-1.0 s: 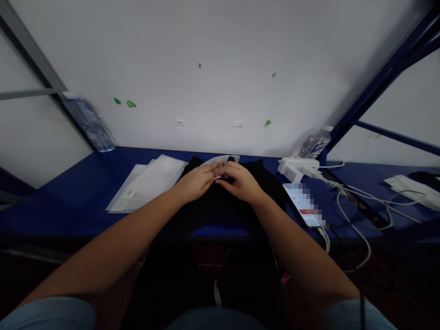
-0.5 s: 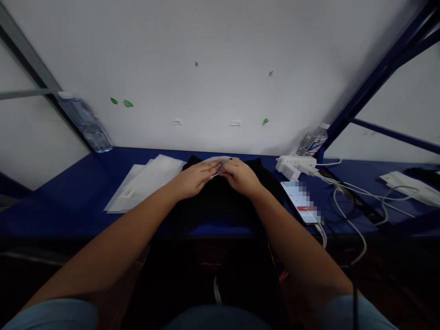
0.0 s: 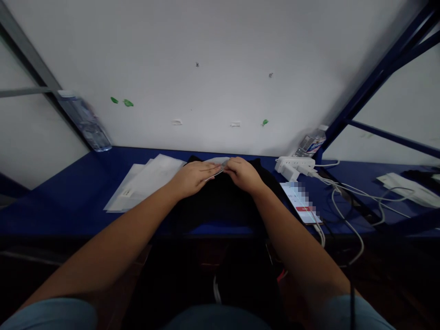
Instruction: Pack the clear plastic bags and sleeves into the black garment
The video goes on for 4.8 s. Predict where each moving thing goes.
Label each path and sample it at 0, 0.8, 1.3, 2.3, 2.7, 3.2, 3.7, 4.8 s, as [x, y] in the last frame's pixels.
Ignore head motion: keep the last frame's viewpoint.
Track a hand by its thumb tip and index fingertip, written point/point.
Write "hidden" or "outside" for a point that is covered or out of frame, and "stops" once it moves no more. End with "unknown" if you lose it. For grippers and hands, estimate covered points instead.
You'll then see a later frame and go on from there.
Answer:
small translucent plastic bag: [219, 165] [217, 163] [215, 165] [214, 165] [215, 164] [215, 164] [216, 164] [221, 148]
left hand: [212, 177]/[223, 170] [213, 173]/[217, 169] [208, 171]/[212, 172] [209, 172]/[209, 177] [202, 169]/[204, 172] [210, 172]/[208, 174] [209, 172]/[204, 174] [208, 149]/[215, 145]
right hand: [226, 169]/[227, 175] [217, 170]/[218, 170] [221, 171]/[219, 172] [217, 173]/[217, 179] [231, 168]/[234, 173] [232, 171]/[236, 173] [232, 172]/[236, 174] [226, 184]/[229, 174]

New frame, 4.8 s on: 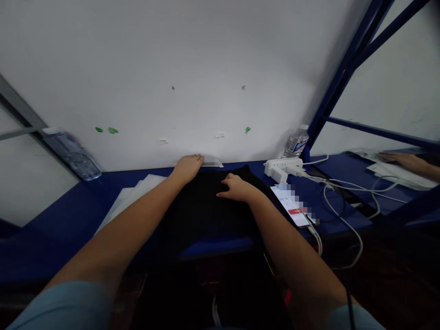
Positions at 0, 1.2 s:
small translucent plastic bag: [208, 161] [200, 168]
left hand: [196, 164]/[203, 158] [201, 206]/[196, 190]

